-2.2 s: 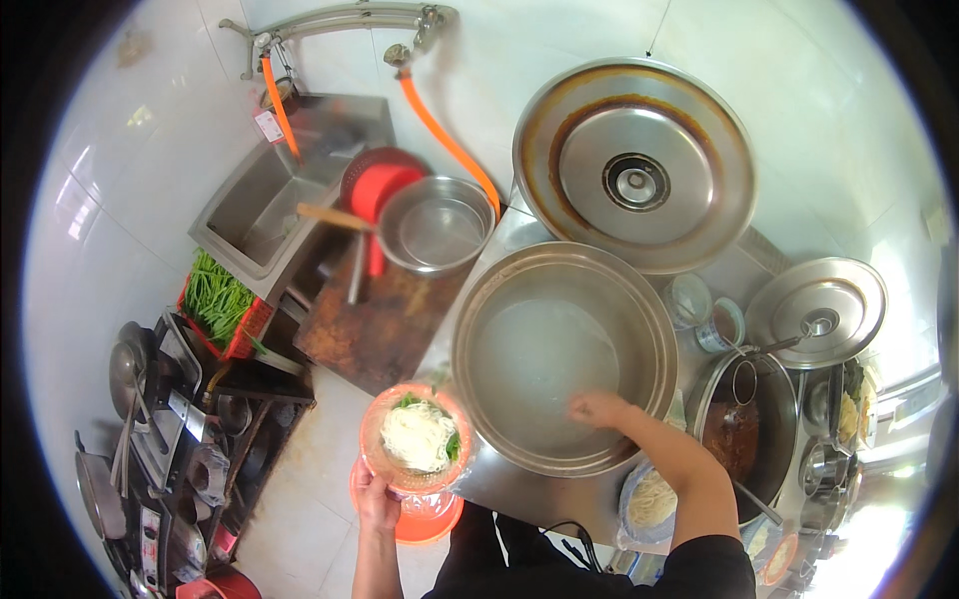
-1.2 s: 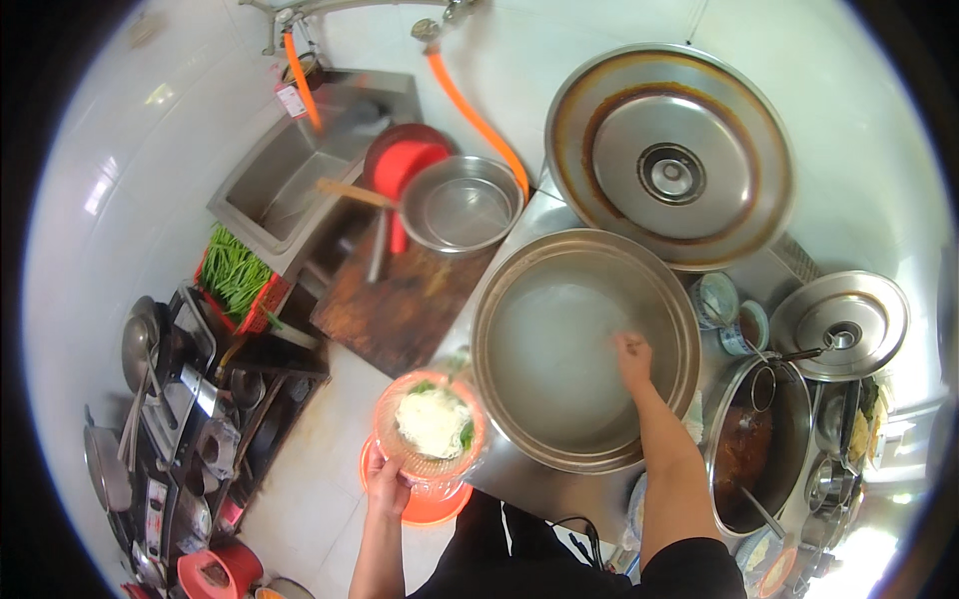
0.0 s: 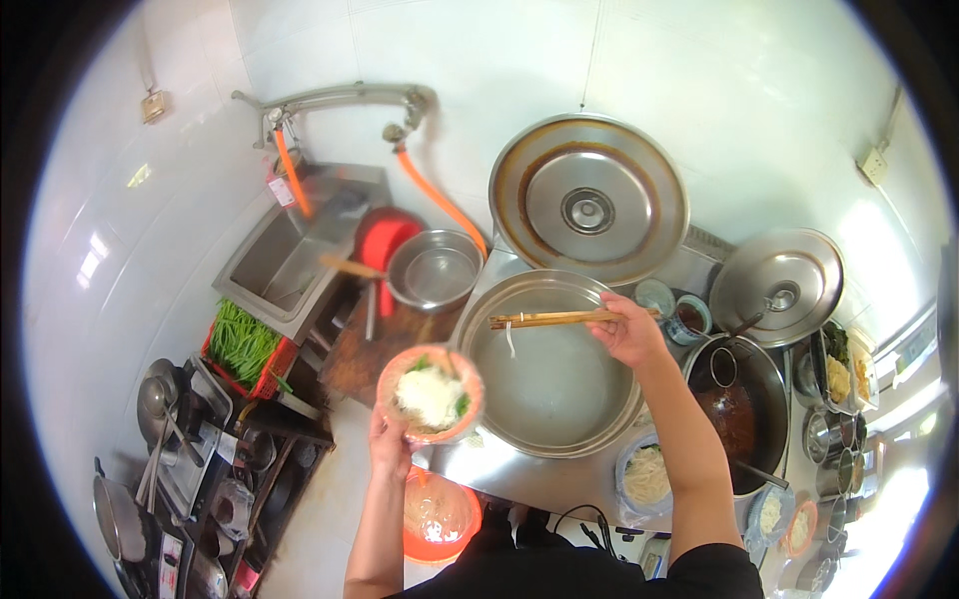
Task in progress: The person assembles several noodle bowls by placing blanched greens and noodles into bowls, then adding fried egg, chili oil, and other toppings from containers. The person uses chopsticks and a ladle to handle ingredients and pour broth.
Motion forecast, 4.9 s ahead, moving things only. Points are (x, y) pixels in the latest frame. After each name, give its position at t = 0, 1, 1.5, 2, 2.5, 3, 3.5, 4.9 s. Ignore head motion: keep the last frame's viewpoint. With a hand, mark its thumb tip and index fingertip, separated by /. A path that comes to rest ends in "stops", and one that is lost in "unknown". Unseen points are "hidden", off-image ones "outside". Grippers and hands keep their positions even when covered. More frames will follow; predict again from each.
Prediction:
orange bowl of noodles and greens: (430, 394) (725, 503) (753, 532) (755, 528) (751, 512) (759, 505) (766, 507) (747, 503)
long wooden chopsticks: (569, 317) (760, 560) (758, 583) (787, 571) (856, 559) (814, 566) (783, 556) (881, 538)
left hand: (407, 420)/(396, 396) (693, 509)/(706, 483) (730, 539)/(741, 508) (732, 533)/(742, 505) (730, 517)/(740, 491) (740, 509)/(750, 486) (749, 509)/(760, 485) (725, 506)/(736, 482)
right hand: (612, 305)/(603, 300) (755, 581)/(762, 577) outside/(753, 598) (791, 596)/(797, 586) unknown

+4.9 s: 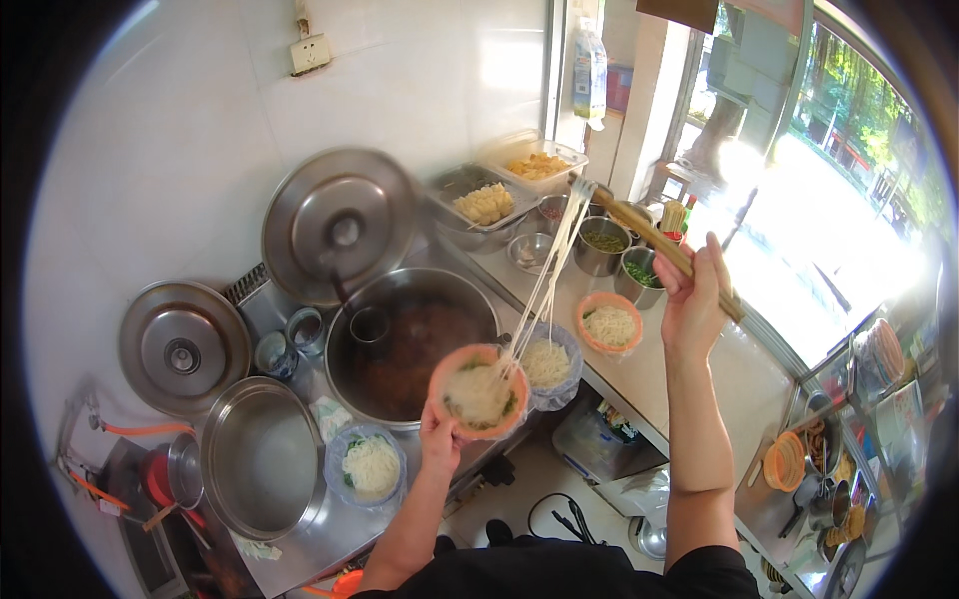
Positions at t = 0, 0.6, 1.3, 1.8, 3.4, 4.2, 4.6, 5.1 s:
orange bowl of noodles and greens: (478, 392) (472, 371) (473, 383) (471, 390) (479, 390) (288, 530) (279, 583) (257, 570)
long wooden chopsticks: (659, 244) (591, 368) (622, 308) (659, 264) (635, 299) (549, 384) (543, 374) (543, 385)
left hand: (455, 420)/(443, 394) (445, 399)/(432, 369) (447, 407)/(435, 380) (448, 415)/(436, 388) (453, 414)/(443, 386) (299, 563)/(280, 547) outside outside
right hand: (702, 254)/(699, 235) (596, 370)/(594, 363) (645, 318)/(646, 301) (689, 269)/(687, 249) (655, 311)/(654, 293) (564, 376)/(563, 377) (552, 382)/(548, 373) (593, 418)/(597, 414)

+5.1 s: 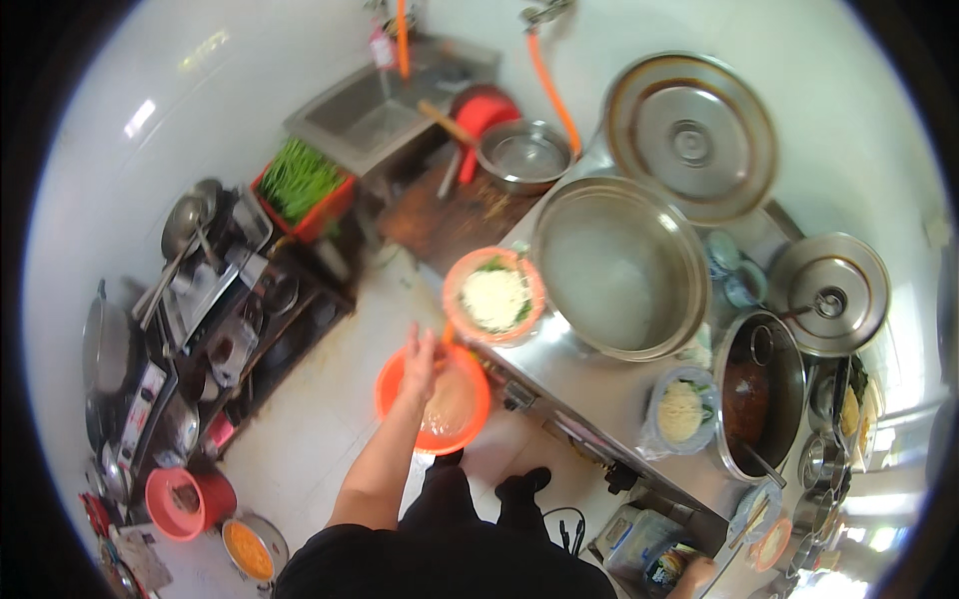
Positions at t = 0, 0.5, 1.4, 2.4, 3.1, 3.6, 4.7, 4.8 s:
long wooden chopsticks: (754, 521) (754, 521) (754, 521) (754, 521) (754, 521) (757, 523) (733, 354) (723, 342)
handful of soaked rice noodles: hidden hidden (431, 421) (606, 346) (689, 416) stops
left hand: (429, 335)/(413, 326) (444, 523)/(432, 497) (406, 447)/(424, 454) (511, 381)/(524, 370) (568, 389)/(569, 377) (525, 441)/(524, 433) (631, 424)/(625, 428) (623, 425)/(618, 429)
right hand: (707, 559)/(707, 560) (457, 432)/(461, 419) (436, 429)/(432, 425) (633, 351)/(632, 335) (610, 356)/(613, 352) (741, 534)/(732, 537) (717, 380)/(709, 388) (708, 355)/(700, 362)

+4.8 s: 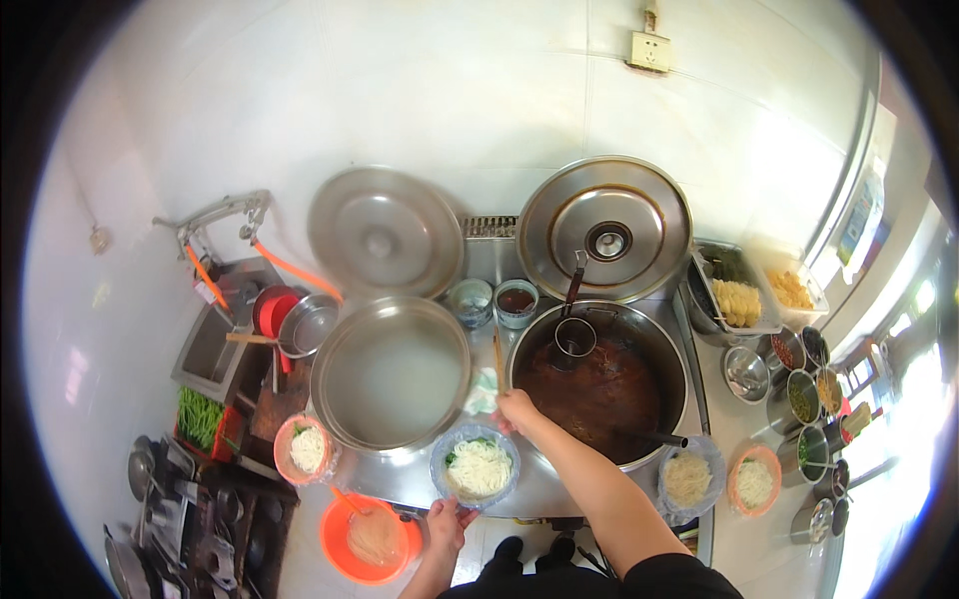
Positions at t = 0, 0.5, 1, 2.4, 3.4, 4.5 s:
blue plastic-lined noodle bowl: (689, 478) (689, 478) (689, 478) (730, 427) (700, 397) (755, 328)
orange bowl of noodles: (754, 479) (754, 479) (757, 479) (776, 461) stops
metal tongs: hidden hidden (832, 379) (829, 388) (797, 286) (803, 289)
left hand: (452, 496)/(451, 501) (468, 510)/(469, 511) (626, 494)/(621, 491) (704, 444)/(695, 420) (677, 421)/(660, 401) (735, 335)/(723, 314)
right hand: (493, 395)/(495, 404) (565, 494)/(570, 501) (753, 507)/(742, 508) (822, 412)/(822, 413) (788, 302)/(789, 302) (810, 315)/(807, 311)

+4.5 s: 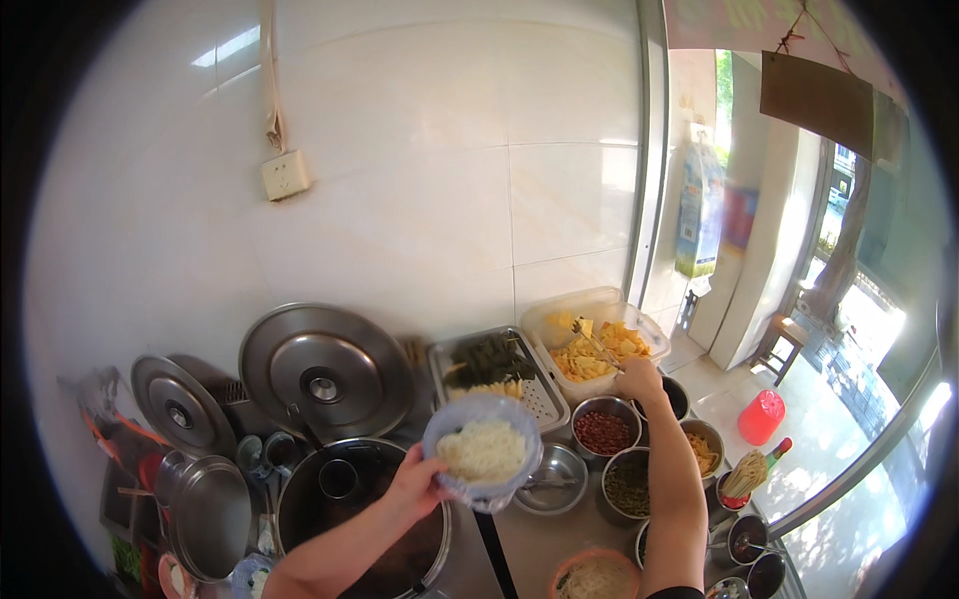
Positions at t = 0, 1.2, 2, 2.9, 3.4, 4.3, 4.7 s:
blue plastic-lined noodle bowl: (482, 449) (510, 446) (531, 379) (513, 531) (530, 526) (597, 461) (571, 473)
metal tongs: (602, 349) (610, 360) (566, 359) (673, 421) (683, 418) (665, 506) (691, 479)
portion of yellow fried pieces: hidden hidden (530, 376) (512, 531) (530, 526) (595, 461) (570, 473)
left hand: (446, 467)/(440, 441) (476, 455)/(476, 432) (507, 391)/(498, 380) (468, 534)/(473, 507) (488, 532)/(493, 504) (568, 475)/(556, 450) (539, 487)/(532, 458)
right hand: (622, 378)/(622, 371) (612, 379)/(616, 376) (602, 416)/(603, 398) (677, 441)/(684, 437) (694, 451)/(694, 450) (711, 549)/(712, 525) (716, 522)/(717, 498)

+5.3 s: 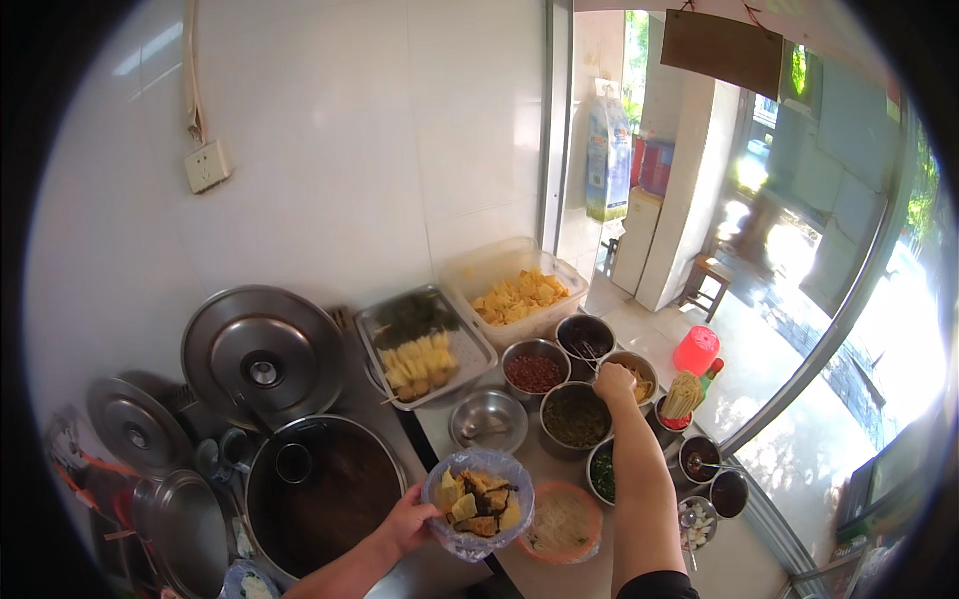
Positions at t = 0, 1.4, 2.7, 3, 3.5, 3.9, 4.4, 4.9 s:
blue plastic-lined noodle bowl: (478, 502) (529, 420) (511, 482) (524, 464) (525, 462) (525, 460) (521, 452) (493, 456)
metal tongs: (593, 361) (626, 430) (617, 369) stops
metal spoon: (635, 474) (635, 474) (649, 489) (636, 486) (582, 446) (593, 435) (558, 386) (541, 385)
portion of yellow fried pieces: (478, 502) (530, 421) (511, 485) (524, 466) (525, 464) (525, 461) (521, 453) (493, 456)
left hand: (439, 513)/(439, 483) (500, 436)/(488, 411) (477, 499)/(480, 480) (497, 479)/(498, 461) (499, 477)/(497, 459) (498, 475)/(496, 457) (493, 468)/(492, 448) (465, 470)/(464, 450)
right hand: (602, 380)/(606, 377) (672, 460)/(668, 437) (663, 506)/(666, 502) (649, 517)/(651, 505) (595, 449)/(593, 447) (606, 444)/(601, 444) (577, 413)/(576, 404) (541, 385)/(541, 390)

